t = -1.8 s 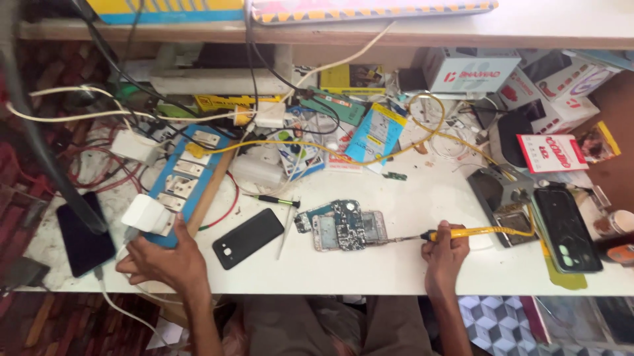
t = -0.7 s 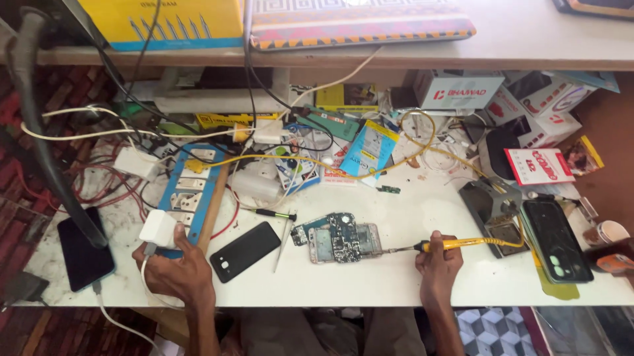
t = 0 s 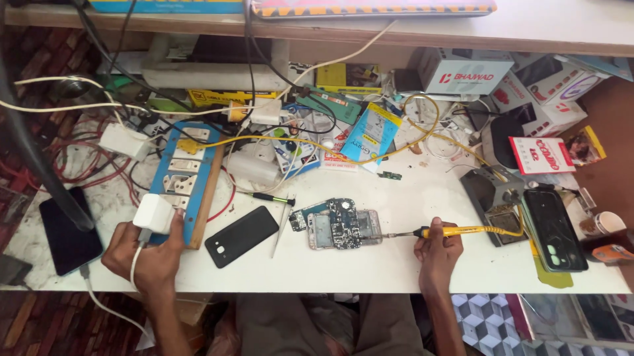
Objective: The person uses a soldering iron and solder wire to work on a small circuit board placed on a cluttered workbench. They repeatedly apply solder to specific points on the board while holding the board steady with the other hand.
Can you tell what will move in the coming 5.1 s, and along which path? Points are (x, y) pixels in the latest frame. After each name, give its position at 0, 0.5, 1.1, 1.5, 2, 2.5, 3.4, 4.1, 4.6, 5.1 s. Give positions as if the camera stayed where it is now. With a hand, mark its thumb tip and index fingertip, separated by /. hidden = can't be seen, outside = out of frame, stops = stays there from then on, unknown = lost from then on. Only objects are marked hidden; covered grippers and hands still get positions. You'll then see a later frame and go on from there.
yellow soldering iron: (433, 232) (415, 215) (477, 246) (610, 236) (623, 200) (614, 192) (526, 209) stops
left hand: (180, 215)/(154, 216) (182, 215)/(161, 221) (182, 219)/(162, 223) (179, 220)/(162, 216) (179, 220)/(162, 219) (175, 223)/(157, 221) (176, 217)/(157, 226) (197, 228)/(144, 222) (200, 229)/(145, 220) (207, 230)/(155, 219)
right hand: (438, 219)/(431, 227) (416, 205)/(411, 220) (492, 236)/(473, 235) (618, 223)/(603, 223) outside (620, 195)/(619, 195) (477, 234)/(476, 239) (167, 242)/(167, 191) (164, 240)/(165, 195) (153, 233)/(162, 206)

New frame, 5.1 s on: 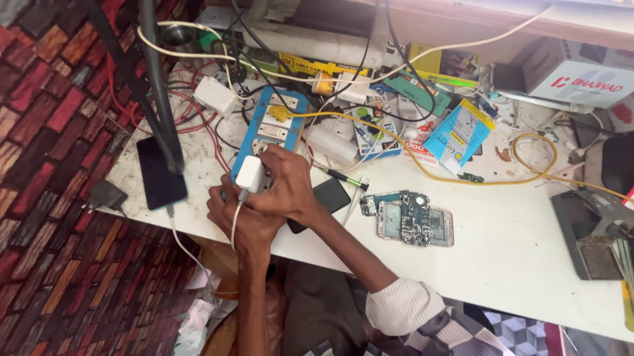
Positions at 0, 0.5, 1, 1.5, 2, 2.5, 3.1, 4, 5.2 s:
white charger with cable: (250, 174) (254, 169) (160, 156) (178, 168) (192, 177) stops
black phone back cover: (322, 203) (322, 203) (322, 203) (322, 203) (322, 203) (329, 200) (332, 195) (332, 193) (337, 199)
left hand: (286, 197)/(243, 176) (289, 194)/(238, 172) (284, 194)/(247, 176) (296, 233)/(262, 219) (249, 223)/(231, 197) (232, 83)/(226, 58) (233, 88)/(213, 65) (230, 82)/(222, 67) (214, 153)/(218, 131)
right hand: (244, 191)/(256, 166) (243, 181)/(257, 162) (164, 186)/(164, 138) (185, 188)/(167, 187) (250, 221)/(245, 208) (303, 257)/(312, 229) (308, 247)/(317, 225) (312, 246)/(317, 226) (314, 247)/(312, 223)

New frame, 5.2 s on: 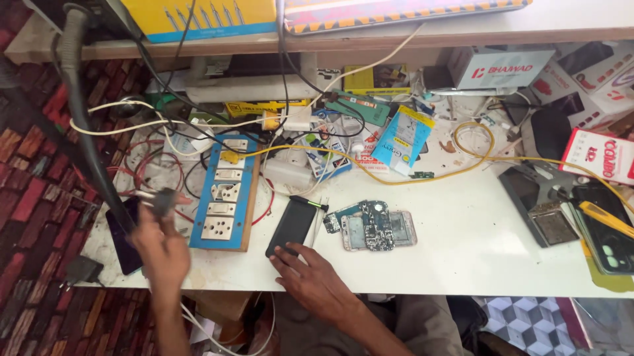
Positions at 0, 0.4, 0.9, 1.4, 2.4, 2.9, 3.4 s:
black power plug with cord: (162, 203) (213, 206) (213, 213) (187, 209) (200, 213) (211, 225) (214, 222)
left hand: (163, 213)/(163, 192) (215, 222)/(210, 214) (209, 224)/(202, 202) (172, 219)/(172, 205) (198, 225)/(192, 219) (227, 242)/(225, 255) (237, 243)/(238, 255)
right hand: (279, 277)/(272, 255) (223, 224)/(215, 189) (229, 208)/(218, 199) (239, 211)/(220, 189) (259, 260)/(253, 249) (221, 224)/(220, 214) (214, 242)/(209, 200)

